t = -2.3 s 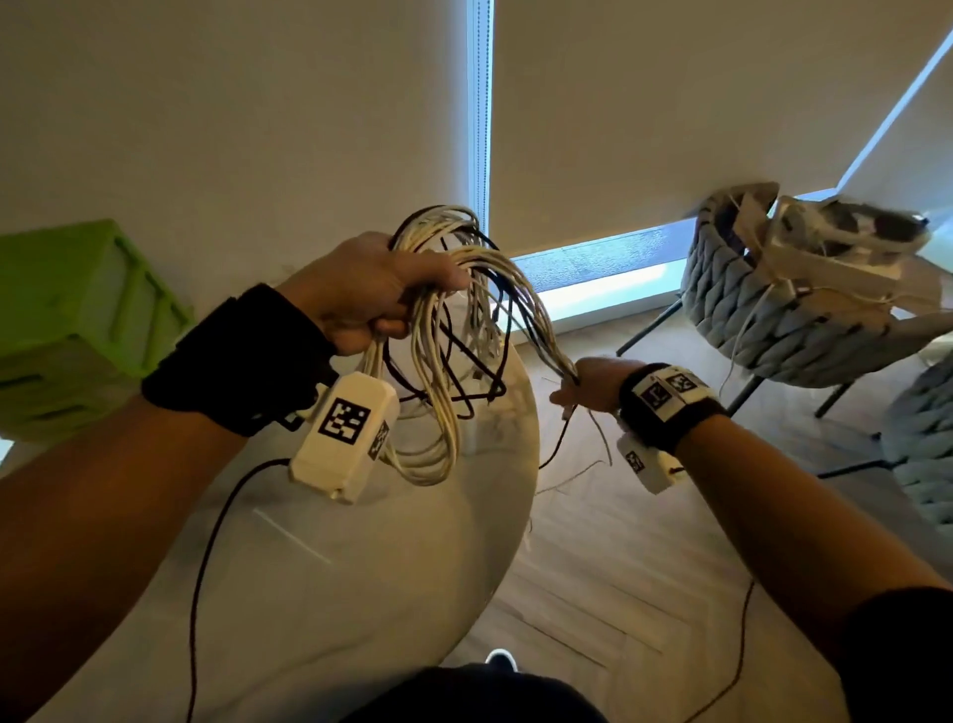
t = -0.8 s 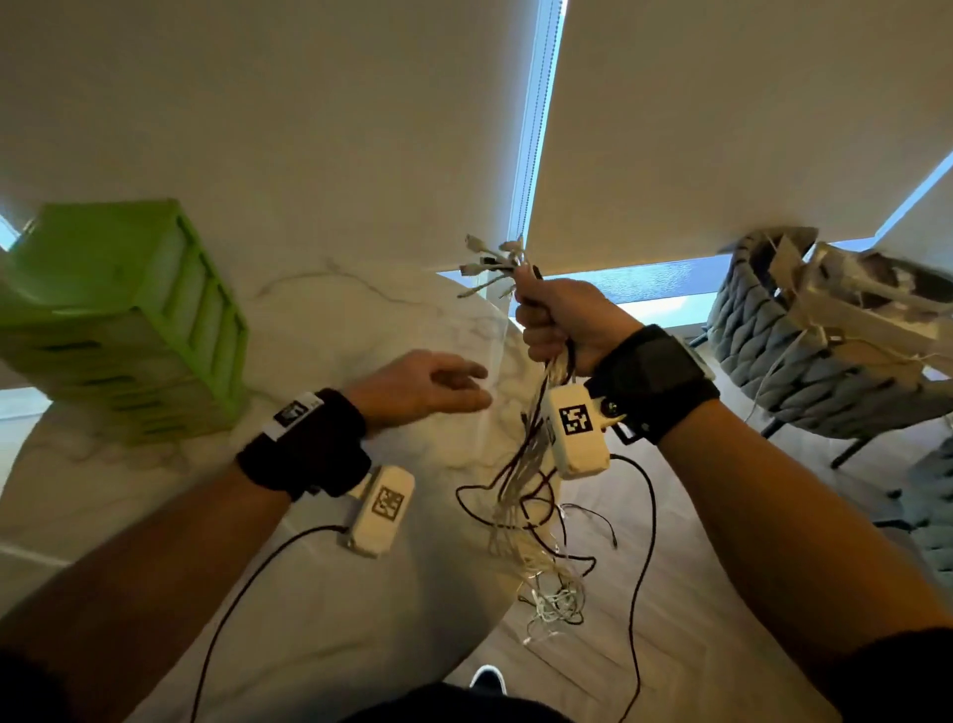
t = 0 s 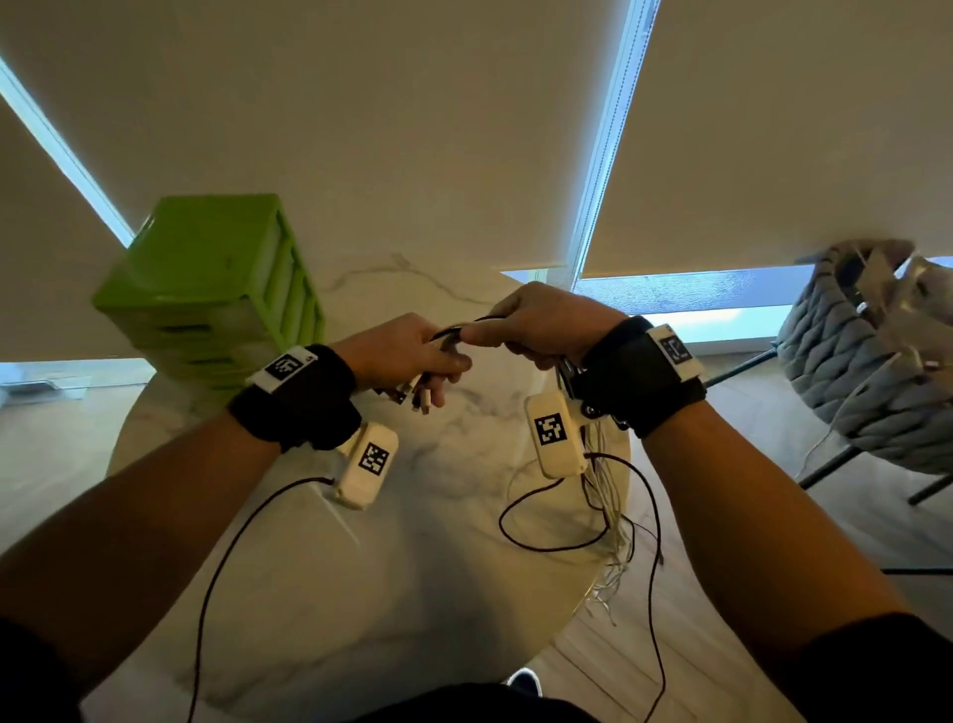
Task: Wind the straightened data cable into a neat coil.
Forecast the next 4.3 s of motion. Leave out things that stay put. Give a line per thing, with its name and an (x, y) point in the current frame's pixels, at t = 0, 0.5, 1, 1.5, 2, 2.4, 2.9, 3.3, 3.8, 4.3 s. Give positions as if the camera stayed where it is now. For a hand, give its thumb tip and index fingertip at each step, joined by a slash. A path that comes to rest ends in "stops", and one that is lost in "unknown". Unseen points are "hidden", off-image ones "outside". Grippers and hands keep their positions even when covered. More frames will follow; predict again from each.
bundle of black and white cables: (573, 385) (340, 376) (309, 388) (311, 387) (289, 381) (331, 381) (346, 380) (335, 378) (325, 375) (322, 365)
left hand: (470, 363)/(454, 380) (333, 325)/(332, 359) (311, 347)/(319, 370) (319, 348)/(312, 363) (314, 346)/(322, 357) (341, 337)/(346, 364) (354, 339)/(346, 370) (347, 334)/(361, 356) (342, 332)/(343, 356) (330, 305)/(340, 332)
right hand: (457, 331)/(490, 357) (353, 365)/(349, 340) (303, 415)/(304, 392) (311, 409)/(310, 376) (303, 378)/(314, 365) (337, 393)/(342, 380) (332, 397)/(344, 389) (320, 397)/(311, 378) (313, 400)/(304, 360) (322, 375)/(309, 332)

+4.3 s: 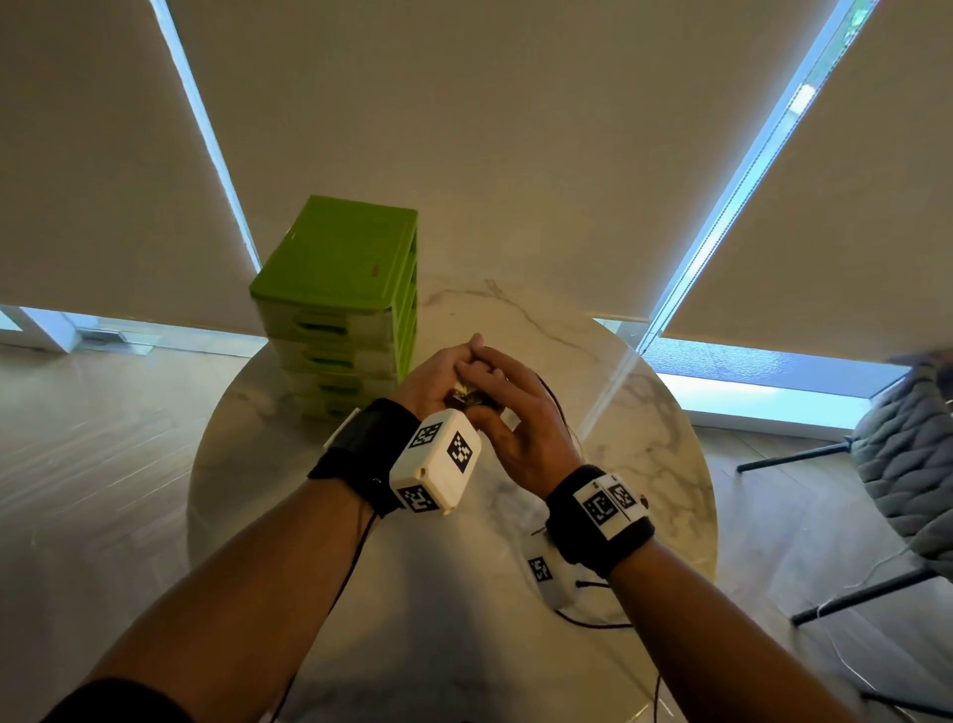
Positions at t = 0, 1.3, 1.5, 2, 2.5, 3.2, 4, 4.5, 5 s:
bundle of black and white cables: (468, 397) (484, 426) (469, 419) (422, 379) (425, 402) (457, 397) (482, 383) (495, 388) (484, 382)
left hand: (480, 338)/(492, 368) (536, 405)/(567, 402) (516, 403)/(555, 378) (427, 364)/(466, 322) (403, 368)/(436, 338) (497, 359)/(490, 389) (499, 330)/(511, 341) (512, 370)/(505, 382) (511, 368)/(496, 373)
right hand: (468, 407)/(465, 363) (462, 322)/(505, 354) (488, 358)/(498, 369) (470, 422)/(493, 441) (478, 480)/(494, 455) (456, 335)/(461, 330) (473, 275)/(475, 326) (474, 282)/(505, 345) (487, 270)/(518, 340)

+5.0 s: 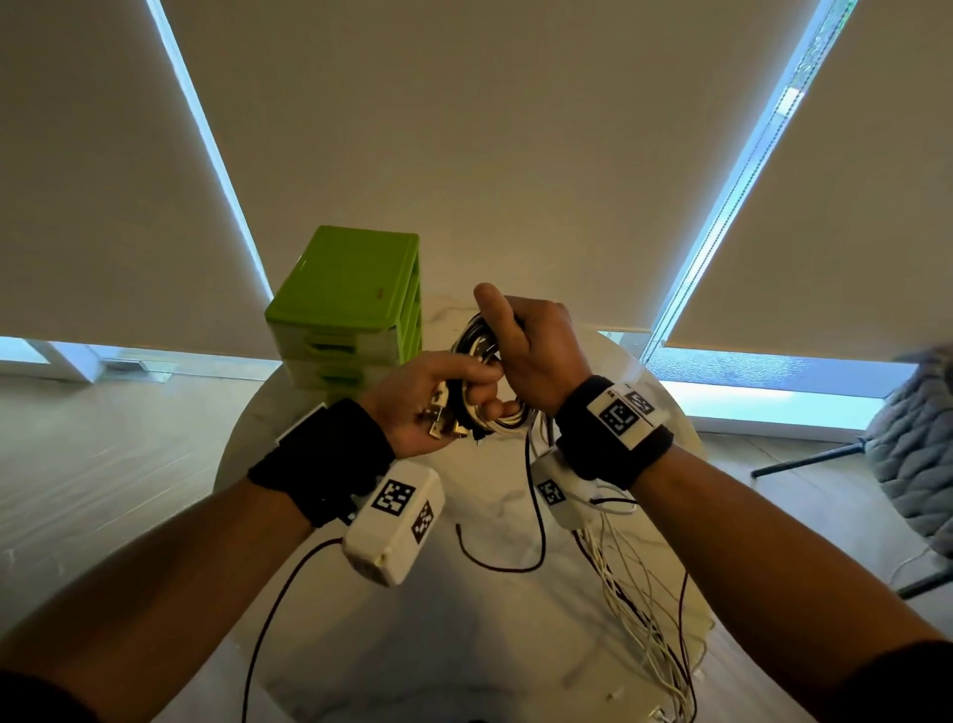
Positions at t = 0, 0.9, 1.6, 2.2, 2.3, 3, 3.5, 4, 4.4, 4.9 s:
bundle of black and white cables: (479, 388) (447, 379) (454, 343) (405, 300) (410, 304) (491, 405) (483, 383) (465, 370) (470, 333) (397, 303)
left hand: (504, 374)/(490, 379) (425, 344)/(466, 330) (423, 303)/(475, 294) (348, 263)/(402, 235) (357, 263)/(404, 235) (508, 391)/(536, 368) (475, 380)/(500, 372) (451, 326)/(457, 336) (459, 310)/(513, 296) (392, 247)/(422, 238)
right hand: (479, 286)/(510, 348) (582, 270)/(556, 308) (491, 397)/(480, 391) (535, 442)/(562, 445) (547, 427)/(574, 435) (533, 320)/(522, 337) (567, 293)/(552, 308) (530, 387)/(548, 293) (484, 342)/(481, 347) (473, 426)/(501, 452)

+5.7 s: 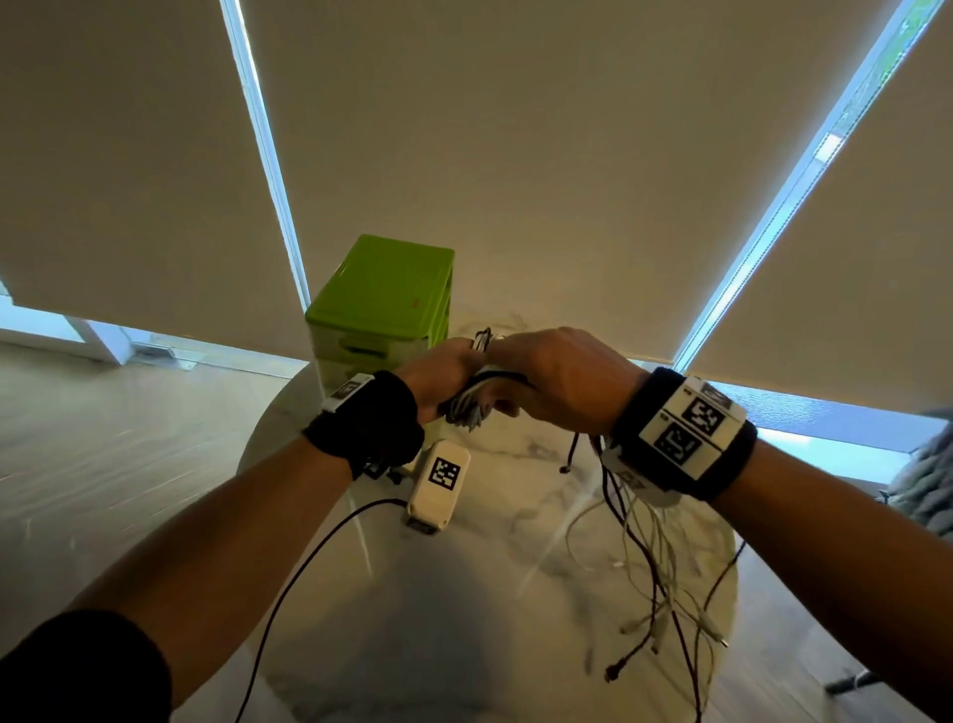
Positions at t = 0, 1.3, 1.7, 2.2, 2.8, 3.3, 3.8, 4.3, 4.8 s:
bundle of black and white cables: (474, 388) (516, 377) (509, 365) (513, 354) (501, 338) (492, 302) (484, 291) (484, 310) (485, 359)
left hand: (506, 367)/(513, 385) (536, 353)/(544, 356) (545, 307)/(554, 347) (536, 330)/(582, 321) (521, 301)/(570, 292) (498, 251)/(523, 239) (531, 297)/(511, 254) (517, 322)/(500, 315) (519, 284)/(547, 379)
right hand: (486, 383)/(473, 374) (498, 279)/(510, 330) (521, 246)/(534, 325) (525, 255)/(514, 322) (562, 299)/(524, 359) (511, 347)/(497, 367) (482, 396)/(481, 408) (488, 365)/(500, 342) (488, 326)/(491, 295)

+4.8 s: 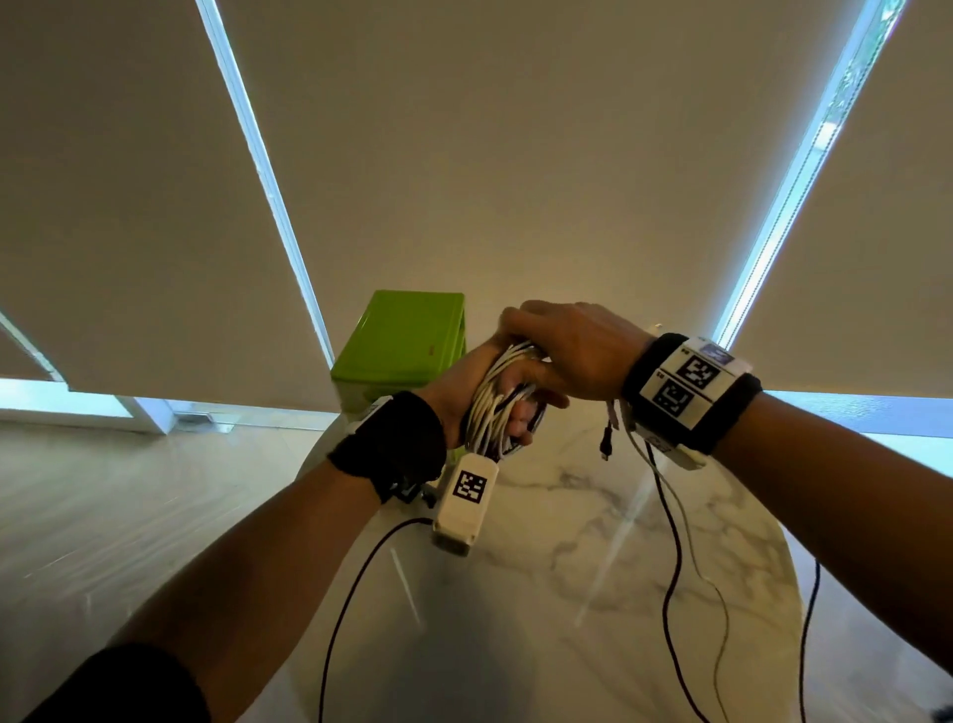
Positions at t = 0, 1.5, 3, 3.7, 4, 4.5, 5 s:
bundle of black and white cables: (500, 400) (518, 394) (459, 369) (479, 369) (479, 368) (454, 357) (499, 431)
left hand: (524, 325)/(562, 412) (541, 378)/(580, 379) (474, 347)/(504, 351) (481, 332)/(517, 341) (474, 320)/(515, 325) (481, 329)/(479, 339) (532, 365)/(546, 428)
right hand: (499, 369)/(499, 338) (526, 270)/(521, 351) (622, 268)/(613, 276) (498, 444)/(522, 316) (510, 394)/(533, 345) (499, 480)/(500, 482) (513, 366)/(515, 353)

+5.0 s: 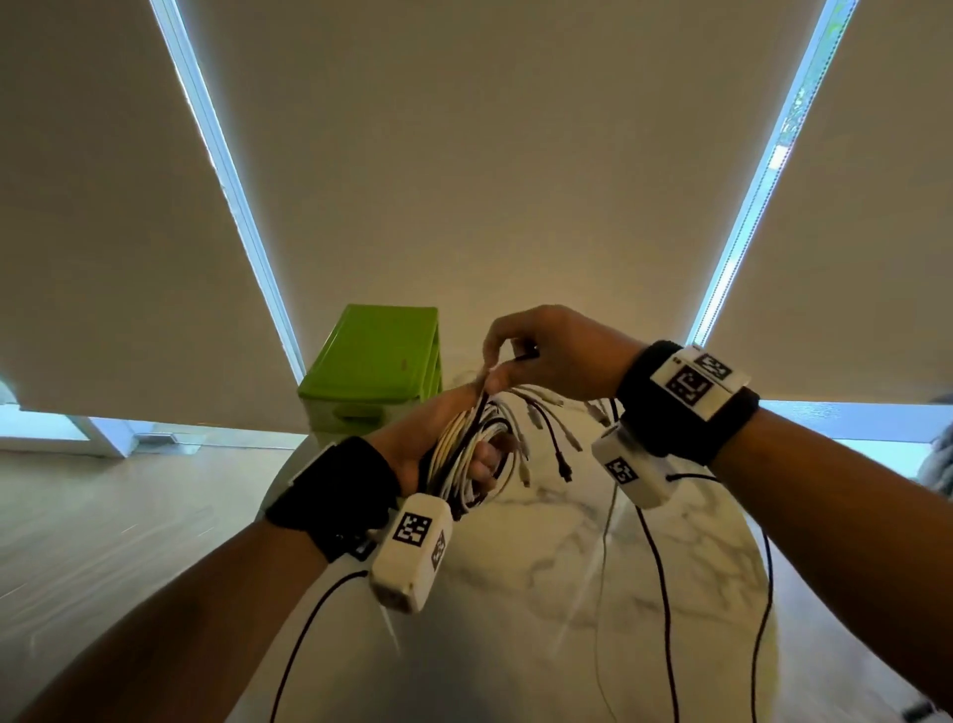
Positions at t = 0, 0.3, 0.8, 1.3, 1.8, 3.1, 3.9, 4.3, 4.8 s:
bundle of black and white cables: (471, 447) (462, 451) (468, 431) (473, 417) (469, 399) (490, 427) (471, 426) (475, 444) (466, 400)
left hand: (503, 379)/(518, 444) (490, 402)/(512, 442) (484, 395)/(509, 409) (485, 378)/(512, 390) (463, 355)/(493, 358) (493, 336)/(551, 420) (487, 392)/(523, 403) (491, 404)/(528, 416) (458, 358)/(502, 355)
right hand: (484, 380)/(486, 367) (469, 374)/(473, 402) (483, 359)/(513, 409) (517, 347)/(475, 400) (501, 384)/(482, 409) (496, 343)/(493, 346) (492, 351)/(493, 392) (504, 393)/(491, 401) (506, 401)/(487, 441)

